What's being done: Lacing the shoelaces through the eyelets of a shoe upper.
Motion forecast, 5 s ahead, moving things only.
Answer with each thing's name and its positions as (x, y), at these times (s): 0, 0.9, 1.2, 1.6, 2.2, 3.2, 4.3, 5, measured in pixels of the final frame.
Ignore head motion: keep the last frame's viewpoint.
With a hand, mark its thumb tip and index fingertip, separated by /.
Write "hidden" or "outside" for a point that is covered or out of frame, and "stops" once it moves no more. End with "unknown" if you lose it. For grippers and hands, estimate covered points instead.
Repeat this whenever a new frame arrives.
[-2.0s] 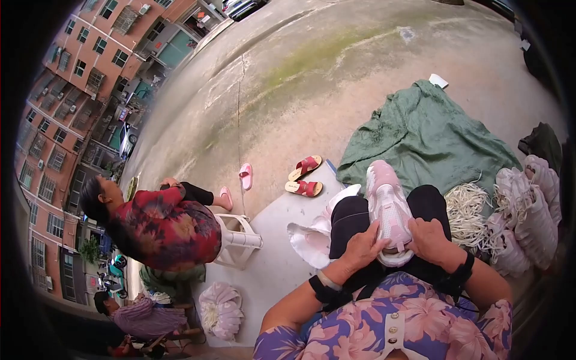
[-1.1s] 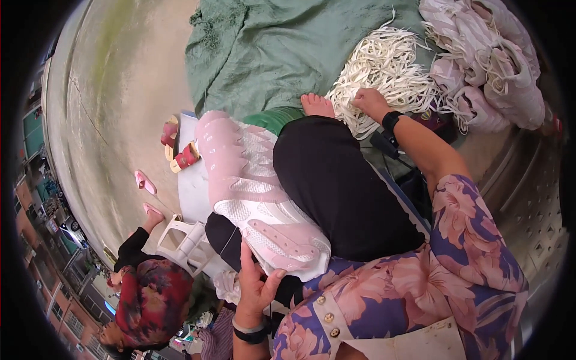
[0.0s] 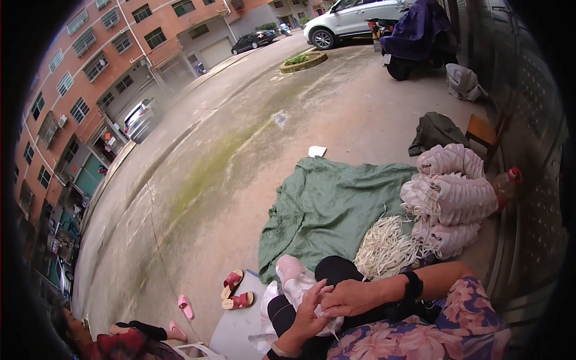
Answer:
pink and white shoe upper: (300, 284) (302, 296) (304, 294) (303, 295) (305, 294) (305, 296) (309, 299) (313, 299)
white shoelace: (324, 301) (327, 312) (311, 291) (305, 292) (306, 292) (308, 293) (312, 293) (312, 290)
left hand: (334, 309)/(322, 285) (328, 316)/(322, 318) (309, 301)/(305, 300) (304, 296)/(298, 296) (306, 295)/(300, 294) (307, 301)/(300, 298) (309, 299)/(306, 296) (309, 292)/(305, 294)
right hand: (327, 311)/(330, 307) (331, 315)/(327, 310) (322, 291)/(322, 290) (313, 285)/(310, 284) (314, 287)/(313, 285) stops

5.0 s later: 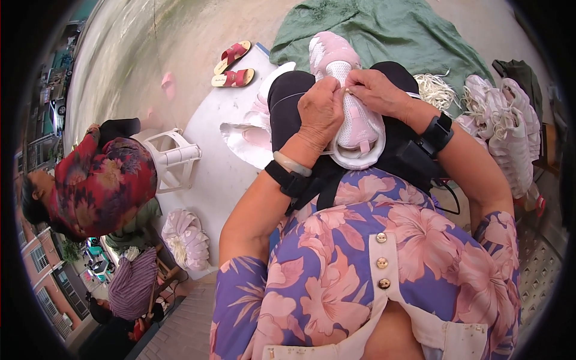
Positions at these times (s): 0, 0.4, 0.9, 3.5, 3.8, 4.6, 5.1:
pink and white shoe upper: (349, 103) (345, 97) (339, 94) (349, 96) stops
white shoelace: (346, 89) (334, 89) (336, 91) (339, 92) (333, 93) (334, 89) (336, 90)
left hand: (342, 90)/(336, 89) (271, 94)/(269, 100) (307, 110)/(304, 84) (93, 92)/(90, 98) (264, 114)/(260, 122) (342, 115)/(341, 111) (344, 115)/(342, 111)
right hand: (348, 88)/(352, 90) (371, 97)/(366, 88) (367, 96)/(362, 85) unknown

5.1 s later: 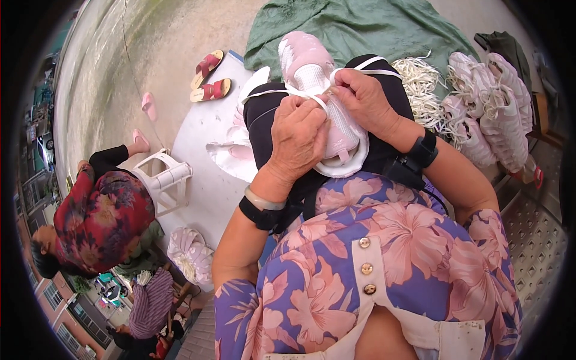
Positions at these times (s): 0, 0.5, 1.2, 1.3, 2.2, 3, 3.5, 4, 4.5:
pink and white shoe upper: (324, 101) (320, 106) (318, 107) (318, 108) (320, 108) (313, 99) (315, 113) (326, 126) (304, 120)
white shoelace: (315, 95) (313, 96) (315, 96) (315, 97) (319, 94) (306, 91) (311, 98) (337, 99) (309, 107)
left hand: (326, 122)/(323, 119) (280, 98)/(282, 104) (296, 101)/(298, 107) (295, 101)/(297, 107) (306, 100)/(296, 98) (306, 118)/(304, 107) (306, 117)/(310, 99) (311, 119)/(307, 104) (270, 97)/(263, 84)
right hand: (336, 90)/(337, 86) (334, 92)/(336, 90) (345, 97)/(343, 85) (347, 98)/(344, 85) (352, 94)/(349, 86) (316, 112)/(322, 107) (332, 113)/(337, 112) (456, 143)/(460, 140) (358, 116)/(353, 102)

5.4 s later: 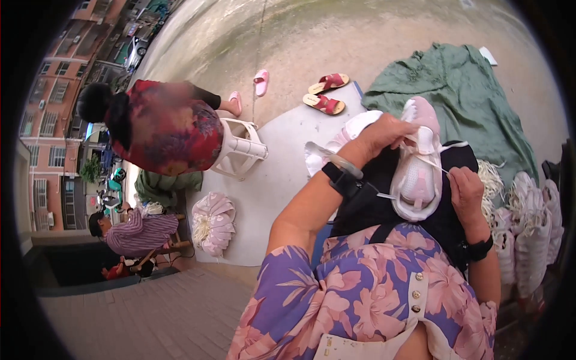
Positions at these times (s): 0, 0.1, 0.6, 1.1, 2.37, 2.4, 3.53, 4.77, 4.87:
pink and white shoe upper: (419, 160) (425, 158) (430, 163) (434, 157) (427, 142) (429, 142) (434, 153) stops
white shoelace: (421, 157) (422, 154) (432, 168) (434, 155) hidden hidden (425, 148) (430, 155) (429, 154)
left hand: (415, 128)/(411, 145) (406, 115)/(405, 141) (416, 138)/(410, 144) (424, 161)/(424, 157) (452, 154)/(450, 147) (452, 155)/(449, 147) (395, 140)/(389, 134) (410, 152)/(411, 143) (409, 148)/(409, 145)
right hand: (452, 177)/(453, 176) (457, 182)/(460, 182) (473, 220)/(481, 208) (430, 178)/(439, 154) (448, 154)/(443, 147) (447, 154)/(443, 147) (455, 159)/(459, 134) (445, 146)/(447, 140) (444, 147)/(444, 143)

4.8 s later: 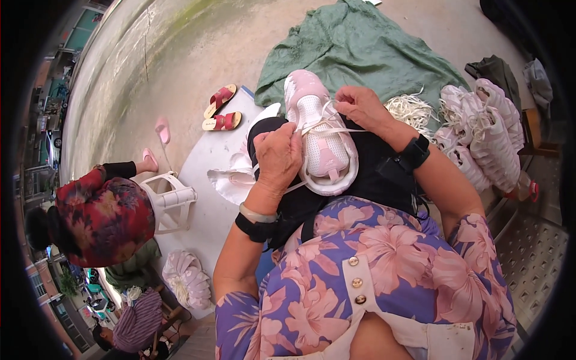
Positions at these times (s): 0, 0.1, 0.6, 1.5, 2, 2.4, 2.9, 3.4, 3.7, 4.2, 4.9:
white shoelace: (322, 126) (321, 126) (319, 126) (318, 136) (321, 134) (330, 144) (315, 128) (316, 125) (317, 129) (319, 131) (387, 161)
left hand: (298, 136)/(295, 127) (294, 134)/(294, 130) (297, 138)/(296, 128) (230, 269)/(237, 258) unknown
right hand: (335, 108)/(336, 99) (334, 109)/(334, 104) (339, 108)/(337, 106) (387, 145)/(374, 144) (542, 86)/(520, 49) unknown

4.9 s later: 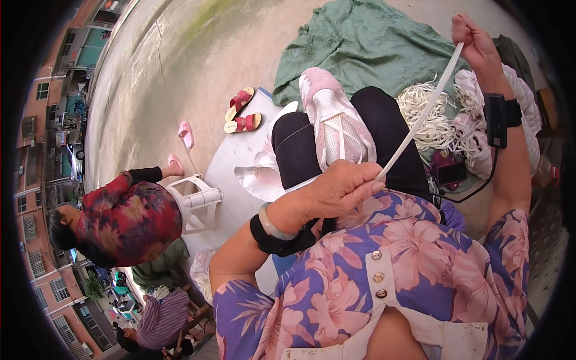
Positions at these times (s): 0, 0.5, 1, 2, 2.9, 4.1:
pink and white shoe upper: (337, 124) (337, 124) (329, 124) (319, 132) (312, 133) (326, 123)
white shoelace: (400, 148) (383, 148) (348, 126) (348, 126) (359, 133) (350, 143)
left hand: (381, 184)/(377, 185) (376, 183)/(366, 190) (371, 175)/(368, 180) (390, 182)/(384, 182) (392, 191)/(395, 183) (386, 189)/(383, 186)
right hand: (464, 14)/(460, 17) (345, 83)/(359, 77) (334, 104)/(347, 87) (350, 108)/(345, 99) (343, 107)/(346, 103) (344, 110)/(339, 103)

